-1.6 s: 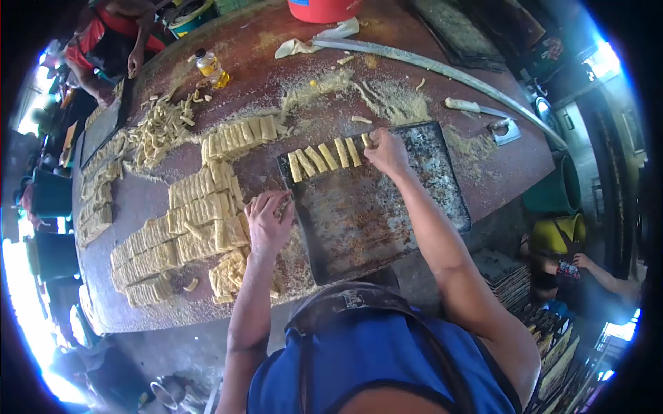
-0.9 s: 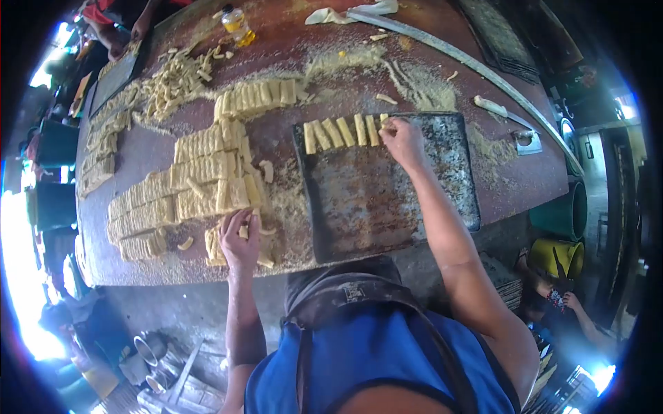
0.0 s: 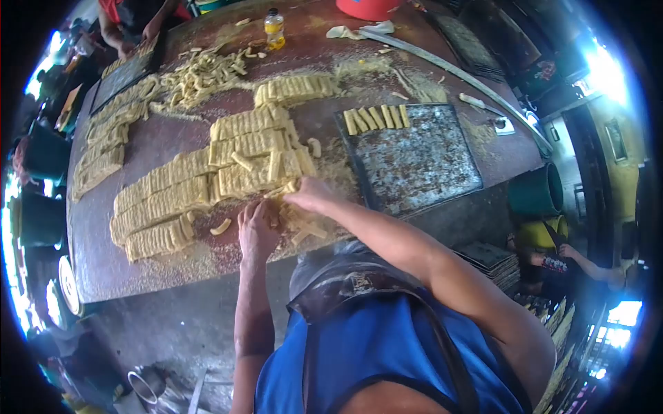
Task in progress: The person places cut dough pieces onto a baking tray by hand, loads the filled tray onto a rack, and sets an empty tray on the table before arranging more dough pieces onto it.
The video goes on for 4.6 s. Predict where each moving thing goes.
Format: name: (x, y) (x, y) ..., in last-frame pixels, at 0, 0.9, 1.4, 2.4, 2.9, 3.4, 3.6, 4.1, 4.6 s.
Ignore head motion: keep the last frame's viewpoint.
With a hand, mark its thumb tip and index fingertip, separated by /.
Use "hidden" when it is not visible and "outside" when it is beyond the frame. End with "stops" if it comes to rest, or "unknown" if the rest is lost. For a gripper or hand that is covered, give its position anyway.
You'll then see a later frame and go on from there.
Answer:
handful of dough strips: (286, 188) (416, 109) (423, 109) (434, 113) (438, 113) stops
left hand: (279, 222)/(267, 201) (404, 132)/(396, 120) (419, 128)/(418, 111) (425, 130)/(423, 109) (420, 127)/(423, 108) (436, 126)/(432, 114) (443, 125)/(440, 109) (446, 111)/(437, 111) (441, 125)/(438, 110)
right hand: (284, 198)/(301, 200) (410, 112)/(413, 104) (420, 112)/(423, 110) (439, 112)/(441, 109) (440, 111)/(444, 109) (447, 114)/(448, 109) (449, 111)/(450, 107) (444, 114)/(444, 113) (443, 112)/(444, 109)

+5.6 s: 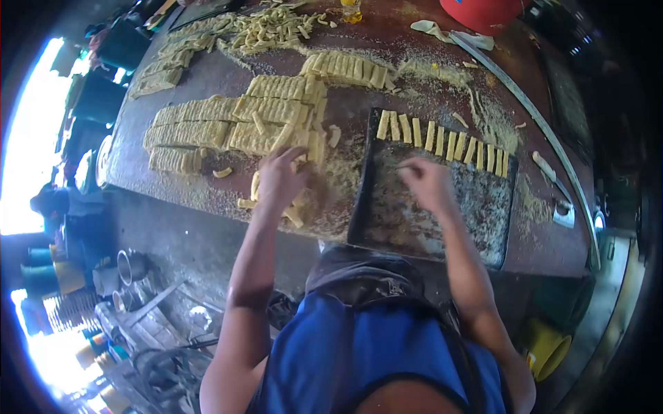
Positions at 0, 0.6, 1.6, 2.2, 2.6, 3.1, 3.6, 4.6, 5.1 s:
cut dough strip: hidden (268, 181) (375, 153) stops
handful of dough strips: hidden hidden (281, 171) (272, 170) (355, 167) (391, 155) (405, 156) (419, 162) (419, 162)
left hand: (311, 167)/(305, 149) (287, 180)/(285, 165) (350, 166)/(349, 141) (271, 196)/(264, 169) (274, 182)/(269, 164) (379, 176)/(381, 156) (394, 181)/(399, 160) (410, 183)/(413, 171) (408, 180)/(412, 162)
right hand: (404, 172)/(403, 168) (442, 145)/(442, 138) (483, 153)/(489, 150) (279, 179)/(293, 176) (362, 162)/(367, 158) (394, 158)/(402, 159) (410, 161)/(418, 166) (427, 170)/(434, 168) (427, 182)/(433, 178)

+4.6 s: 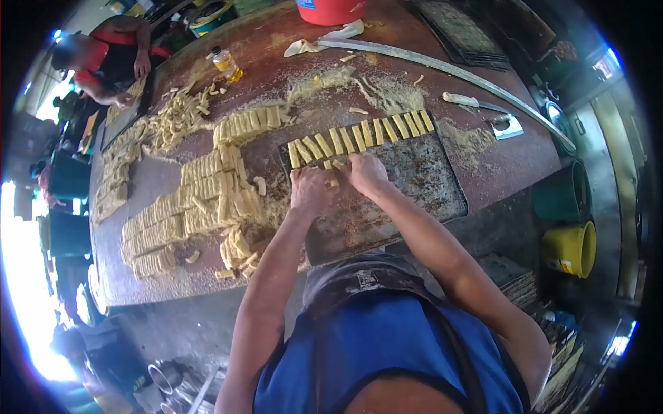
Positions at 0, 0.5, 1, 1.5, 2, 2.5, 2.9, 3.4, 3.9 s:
handful of dough strips: (334, 169) (333, 169) (351, 165) (348, 166) (354, 172) (352, 166) (337, 172) stops
handful of dough strips: hidden hidden hidden hidden hidden hidden (240, 239) (232, 236) (257, 221)
left hand: (336, 190)/(334, 179) (334, 189)/(329, 171) (353, 178)/(345, 161) (346, 184)/(343, 168) (351, 183)/(347, 167) (353, 176)/(348, 161) (223, 240)/(218, 237) (232, 259)/(220, 247) (222, 249)/(211, 240)
right hand: (345, 171)/(352, 165) (352, 180)/(356, 174) (365, 173)/(370, 166) (356, 169)/(359, 166) (378, 162)/(389, 159) (361, 164)/(367, 153) (358, 151)/(363, 148) (232, 245)/(246, 239) (253, 219)/(250, 220)

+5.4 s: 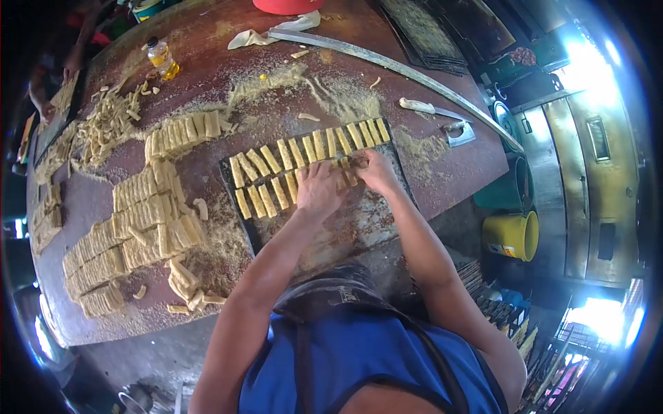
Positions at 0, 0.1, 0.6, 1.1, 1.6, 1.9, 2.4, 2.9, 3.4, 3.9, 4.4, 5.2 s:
handful of dough strips: hidden hidden hidden (173, 278) (172, 276) (215, 239) (369, 152) (386, 148) (380, 159) stops
handful of dough strips: hidden hidden hidden hidden hidden hidden hidden hidden hidden (174, 282) (183, 265) (265, 233)
left hand: (344, 192)/(338, 168) (348, 191)/(340, 167) (322, 224)/(305, 206) (181, 283)/(175, 283) (177, 292)/(166, 283) (181, 273)/(173, 264) (341, 188)/(334, 175) (376, 181)/(373, 164) (376, 181)/(369, 166) (171, 289)/(164, 282) (173, 289)/(165, 280) (270, 259)/(259, 238)
right hand: (350, 168)/(355, 156) (355, 171)/(360, 156) (363, 163)/(364, 154) (239, 234)/(236, 228) (176, 280)/(177, 261) (212, 240)/(209, 231) (371, 162)/(371, 150) (387, 154)/(388, 145) (398, 145)/(397, 145) (197, 268)/(197, 261) (183, 270)/(183, 255) (266, 224)/(271, 217)

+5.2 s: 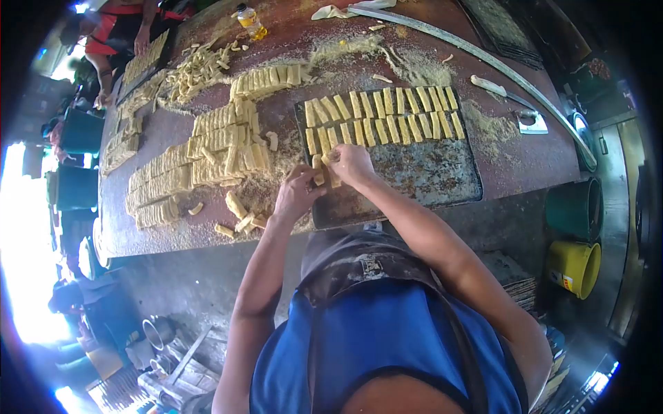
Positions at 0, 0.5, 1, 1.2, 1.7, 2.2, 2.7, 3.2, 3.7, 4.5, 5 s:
handful of dough strips: hidden hidden hidden (232, 197) (250, 184) (368, 168) (360, 165) stops
cut dough strip: hidden hidden hidden hidden hidden hidden hidden hidden (222, 206) (219, 196) (333, 147)
left hand: (324, 192)/(318, 171) (333, 187)/(331, 166) (230, 193)/(228, 187) (222, 206)/(222, 196) (217, 207)/(215, 202) (358, 163)/(352, 153) (301, 158)/(306, 155) (359, 186)/(358, 166) (315, 167)/(309, 161) (218, 204)/(216, 198) (300, 151)/(299, 148)
right hand: (328, 161)/(334, 157) (346, 161)/(352, 160) (283, 174)/(291, 174) (234, 204)/(245, 203) (249, 191)/(253, 179) (365, 162)/(371, 153) (357, 163)/(364, 154) (368, 159)/(376, 154) (315, 176)/(314, 173) (230, 202)/(231, 190) (329, 152)/(338, 139)

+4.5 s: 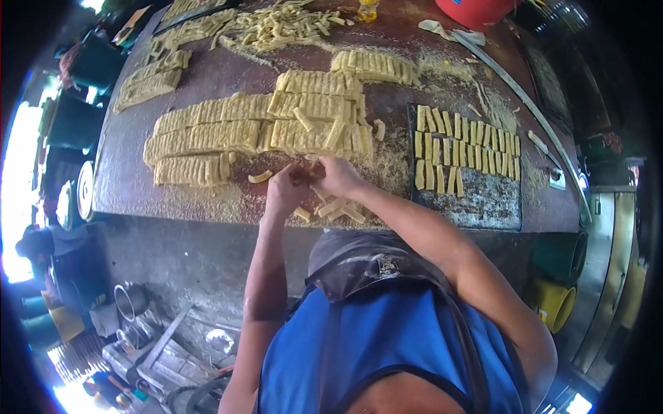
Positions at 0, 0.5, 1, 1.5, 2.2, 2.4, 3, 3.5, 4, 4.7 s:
cut dough strip: (314, 171) (468, 164) (471, 186) (468, 185) (468, 185) (468, 185) (468, 185) (468, 185) (468, 185) hidden
cut dough strip: hidden hidden hidden hidden (397, 189) (476, 178) (477, 184) (476, 184) (476, 184) hidden
cut dough strip: hidden hidden hidden hidden hidden (372, 186) (390, 177) (378, 173) (342, 199) (491, 188)
cut dough strip: (302, 214) (302, 214) (302, 214) (302, 214) (302, 214) (302, 214) (302, 214) (301, 213) (297, 198) (482, 186)
left hand: (307, 179)/(304, 171) (432, 155)/(428, 151) (453, 171)/(446, 166) (390, 190)/(383, 183) (339, 199)/(331, 195) (368, 176)/(364, 175) (385, 190)/(379, 186) (299, 202)/(280, 198) (290, 188)/(287, 185) (489, 183)/(483, 175)
right hand: (316, 180)/(318, 167) (459, 167)/(459, 156) (465, 183)/(467, 175) (421, 213)/(420, 206) (396, 192)/(392, 178) (472, 175)/(470, 167) (474, 181)/(476, 175) (377, 182)/(381, 171) (344, 221)/(338, 214) (493, 184)/(493, 177)

